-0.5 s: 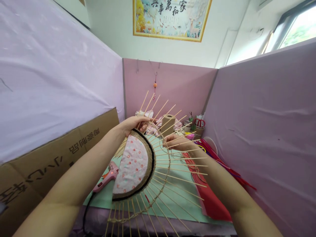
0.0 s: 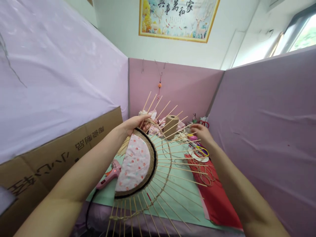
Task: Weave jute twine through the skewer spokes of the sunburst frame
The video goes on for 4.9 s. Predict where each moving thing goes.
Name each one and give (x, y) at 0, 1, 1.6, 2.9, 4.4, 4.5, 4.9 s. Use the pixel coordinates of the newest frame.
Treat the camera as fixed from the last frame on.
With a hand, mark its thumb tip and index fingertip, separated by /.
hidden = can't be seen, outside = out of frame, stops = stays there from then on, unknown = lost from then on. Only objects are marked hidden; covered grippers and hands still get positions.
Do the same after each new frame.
loose jute twine strand: (200, 165) (199, 167) (200, 165) (201, 167) (183, 169) (183, 171) (200, 169)
left hand: (152, 115)/(150, 124) (153, 110)/(157, 123) (151, 114)/(155, 121) (134, 112)/(150, 115) (134, 114)/(150, 117) (134, 114)/(150, 118) (133, 113)/(148, 115)
right hand: (188, 128)/(188, 128) (173, 117)/(168, 113) (187, 130)/(186, 129) (180, 139)/(179, 139) (176, 165)/(176, 167) (172, 169)/(171, 170) (190, 145)/(189, 142)

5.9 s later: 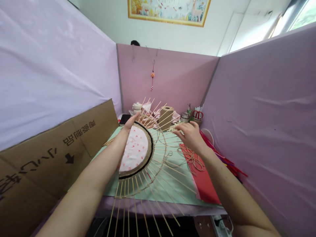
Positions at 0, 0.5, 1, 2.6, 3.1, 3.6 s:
semicircular sunburst frame with skewer spokes: (147, 155) (157, 159) (157, 163) stops
left hand: (140, 112)/(151, 113) (150, 121)/(154, 125) (151, 129)/(148, 128) unknown
right hand: (174, 130)/(175, 130) (177, 135)/(178, 137) (173, 138)/(174, 138) (213, 148)/(210, 148) (165, 143)/(162, 140) (153, 132)/(153, 131)

